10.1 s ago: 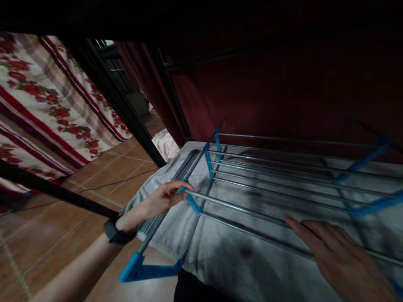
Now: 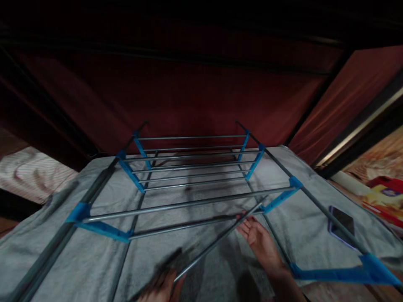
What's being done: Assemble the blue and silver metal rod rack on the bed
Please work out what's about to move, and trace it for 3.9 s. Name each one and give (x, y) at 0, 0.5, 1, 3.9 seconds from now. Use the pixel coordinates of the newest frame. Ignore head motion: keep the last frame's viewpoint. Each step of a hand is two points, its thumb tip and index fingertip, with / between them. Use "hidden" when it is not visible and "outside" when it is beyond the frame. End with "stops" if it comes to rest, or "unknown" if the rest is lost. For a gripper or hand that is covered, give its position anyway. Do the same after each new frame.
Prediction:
silver metal rod: (215, 243) (215, 247) (213, 246) (196, 222)
right hand: (251, 222)/(248, 217) (246, 224)/(245, 221) (248, 232)/(246, 228) (237, 210)/(236, 209)

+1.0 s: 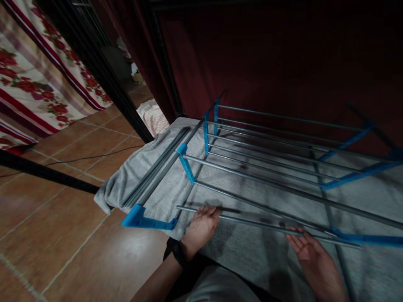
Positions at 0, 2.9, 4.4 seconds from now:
silver metal rod: (258, 224) (253, 196) (259, 202)
right hand: (305, 238)/(302, 233) (311, 211)/(306, 209) (308, 218)/(304, 215)

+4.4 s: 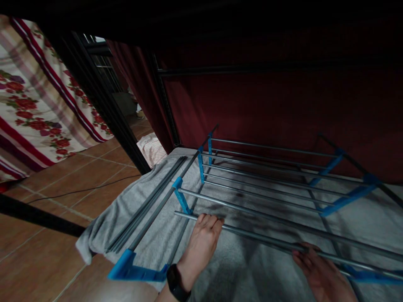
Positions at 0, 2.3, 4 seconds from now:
silver metal rod: (258, 237) (263, 230) (276, 219)
left hand: (216, 228)/(226, 223) (230, 224)/(238, 214) outside/(388, 263)
right hand: (311, 254)/(308, 251) (316, 253)/(310, 248) (372, 276)/(362, 263)

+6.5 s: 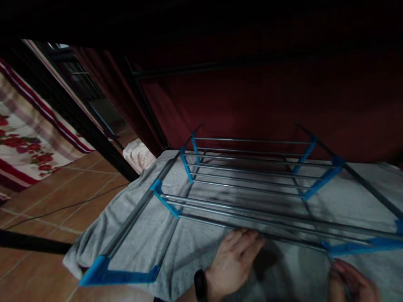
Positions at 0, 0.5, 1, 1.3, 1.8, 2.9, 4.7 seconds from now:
silver metal rod: (252, 220) (236, 214) (229, 215) (229, 216) (230, 216) (230, 217) (247, 214)
blue and silver rod rack: (246, 195) (243, 188) (241, 189) (241, 189) (243, 189) (242, 189) (241, 181)
left hand: (254, 255)/(265, 243) (168, 207)/(161, 202) (164, 194)/(168, 191) stops

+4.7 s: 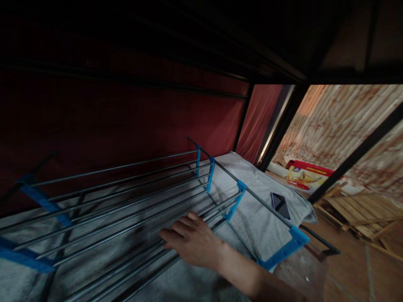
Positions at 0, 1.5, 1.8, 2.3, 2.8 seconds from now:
silver metal rod: (161, 254) (153, 264) (144, 274) (132, 287) (129, 287)
blue and silver rod rack: (151, 214) (144, 228) (136, 236) (131, 240) (132, 238)
right hand: (164, 249)/(164, 237) (175, 244)/(166, 237) (176, 245)/(168, 237) stops

